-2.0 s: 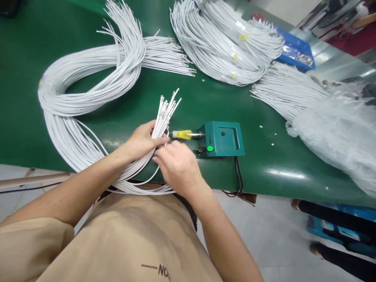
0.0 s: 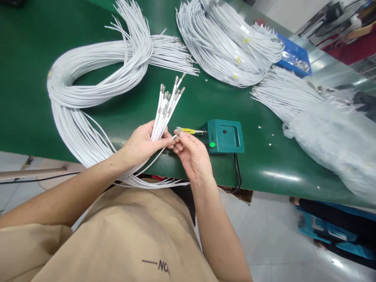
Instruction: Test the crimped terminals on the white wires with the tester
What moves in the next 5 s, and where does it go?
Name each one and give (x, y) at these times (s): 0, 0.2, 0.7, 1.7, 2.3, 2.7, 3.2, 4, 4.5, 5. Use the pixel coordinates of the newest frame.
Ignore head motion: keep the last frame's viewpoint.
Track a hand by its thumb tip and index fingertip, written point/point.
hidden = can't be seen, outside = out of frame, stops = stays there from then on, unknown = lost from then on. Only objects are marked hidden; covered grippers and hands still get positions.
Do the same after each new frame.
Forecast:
bundle of white wires with crimped terminals: (159, 128) (159, 129) (163, 129) (169, 123) (160, 123) (162, 130) (162, 134) (160, 129) stops
left hand: (176, 140)/(169, 137) (175, 140)/(168, 137) (178, 141)/(178, 129) (177, 136)/(177, 126) (175, 133)/(173, 122) (173, 139)/(173, 134) (175, 145)/(174, 139) (177, 140)/(172, 137) stops
right hand: (180, 133)/(175, 132) (178, 137)/(176, 139) (178, 136)/(174, 140) (199, 129)/(193, 131) (149, 164)/(149, 168) (149, 189)/(155, 198) (195, 114)/(195, 122) (177, 120)/(175, 132) (182, 129)/(175, 130) (182, 130)/(178, 130)

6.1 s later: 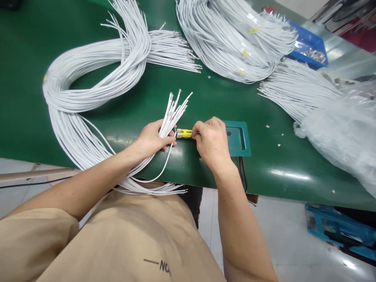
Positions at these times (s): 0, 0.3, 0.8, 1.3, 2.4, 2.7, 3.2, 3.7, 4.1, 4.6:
bundle of white wires with crimped terminals: (166, 127) (166, 126) (157, 127) (156, 133) (154, 131) (156, 134) (156, 132) (161, 130) (166, 126) (168, 128)
left hand: (179, 139)/(177, 129) (178, 139)/(176, 130) (173, 135)/(171, 125) (170, 145)/(170, 136) (174, 145)/(165, 139) (175, 147)/(166, 142) (175, 146)/(171, 136) (176, 142)/(176, 130) (179, 138)/(177, 128) (174, 139)/(176, 130)
right hand: (201, 133)/(193, 137) (188, 134)/(186, 131) (152, 178)/(152, 184) (151, 180)/(156, 189) (176, 136)/(175, 142) (179, 127)/(173, 136) (178, 136)/(173, 137) (187, 136)/(183, 132) (197, 136)/(193, 136) (199, 131)/(194, 132)

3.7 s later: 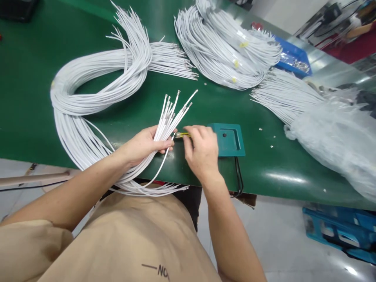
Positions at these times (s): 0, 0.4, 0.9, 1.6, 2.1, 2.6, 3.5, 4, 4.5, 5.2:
yellow tester clip: (184, 135) (185, 135) (186, 135) (190, 136) (190, 136) (190, 136) (190, 136) (185, 135) (188, 135) (193, 135)
left hand: (176, 142)/(176, 132) (178, 139)/(177, 130) (174, 140)/(176, 132) (171, 139)/(170, 135) (171, 146)/(169, 142) (177, 145)/(168, 140) (176, 146)/(167, 138) (178, 141)/(177, 128) (180, 139)/(177, 130) (178, 140)/(175, 134)
right hand: (186, 137)/(182, 133) (195, 137)/(192, 138) (197, 133)/(192, 134) (148, 184)/(147, 188) (187, 123)/(187, 130) (179, 133)/(174, 135) (180, 132)/(173, 135) (188, 134)/(185, 131) (195, 137)/(192, 137) (183, 139)/(180, 138)

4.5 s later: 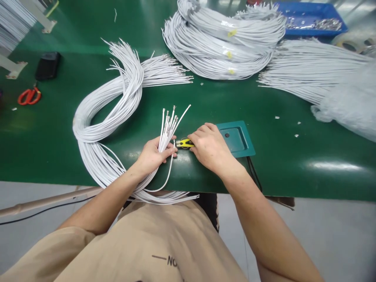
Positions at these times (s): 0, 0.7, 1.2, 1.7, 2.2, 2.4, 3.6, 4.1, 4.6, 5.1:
bundle of white wires with crimped terminals: (164, 141) (164, 142) (156, 145) (151, 148) (153, 146) (152, 147) (156, 147) (157, 145) (164, 142) (166, 141)
left hand: (178, 148)/(176, 139) (177, 150)/(175, 143) (170, 151)/(171, 148) (168, 153)/(169, 149) (171, 156)/(163, 151) (171, 154)/(162, 150) (171, 156)/(172, 139) (171, 154)/(174, 142) (177, 150)/(174, 140) (176, 151)/(176, 141)
right hand: (195, 143)/(192, 144) (179, 149)/(177, 147) (155, 205)/(159, 209) (175, 132)/(179, 141) (171, 143)/(168, 144) (173, 141)/(167, 144) (173, 146)/(172, 147) (174, 148)/(173, 152) (195, 142)/(189, 142) (192, 141)/(185, 138)

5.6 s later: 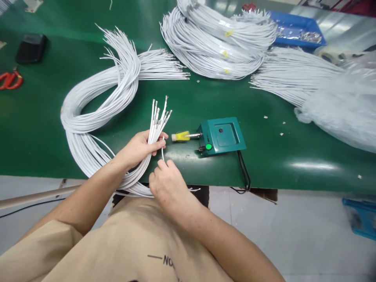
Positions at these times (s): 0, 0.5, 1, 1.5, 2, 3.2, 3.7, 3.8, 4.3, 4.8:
bundle of white wires with crimped terminals: (154, 135) (155, 142) (149, 135) (148, 136) (149, 137) (160, 134) (160, 135) (158, 134) (150, 136) (143, 134)
left hand: (167, 141)/(168, 137) (167, 149)/(169, 143) (169, 143)/(161, 140) (170, 144)/(158, 141) (168, 145)/(159, 143) (172, 142)/(171, 133) (172, 144)/(171, 134) (170, 143)/(169, 134) (166, 141)/(167, 139) (163, 139)/(163, 136)
right hand: (153, 181)/(155, 186) (175, 124)/(175, 127) (165, 134)/(165, 136) (170, 131)/(170, 138) (172, 131)/(166, 137) (189, 136)/(186, 136) (177, 138)/(175, 130) (166, 148)/(168, 147) (151, 192)/(152, 197) (168, 126)/(172, 133)

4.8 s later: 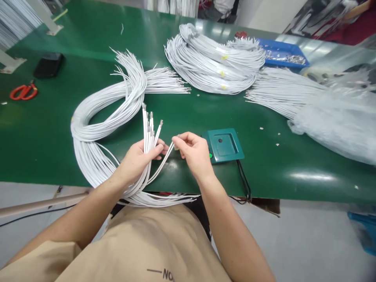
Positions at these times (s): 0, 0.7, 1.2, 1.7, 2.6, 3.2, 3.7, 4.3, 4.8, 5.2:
bundle of white wires with crimped terminals: (149, 143) (153, 143) (155, 146) (154, 144) (161, 145) (163, 144) (156, 145) (153, 149) stops
left hand: (166, 148)/(166, 145) (172, 152)/(161, 149) (173, 154)/(164, 153) (171, 152)/(164, 148) (176, 152)/(174, 143) (175, 153)/(173, 144) (169, 151)/(170, 148) (169, 151)/(169, 154) (172, 153)/(162, 152) (170, 153)/(163, 152)
right hand: (172, 136)/(175, 143) (173, 142)/(168, 146) (175, 135)/(171, 146) (176, 142)/(171, 143) (192, 145)/(188, 147) (185, 143)/(183, 141) (153, 186)/(152, 192) (172, 141)/(173, 145) (177, 139)/(170, 143) (176, 138)/(171, 144)

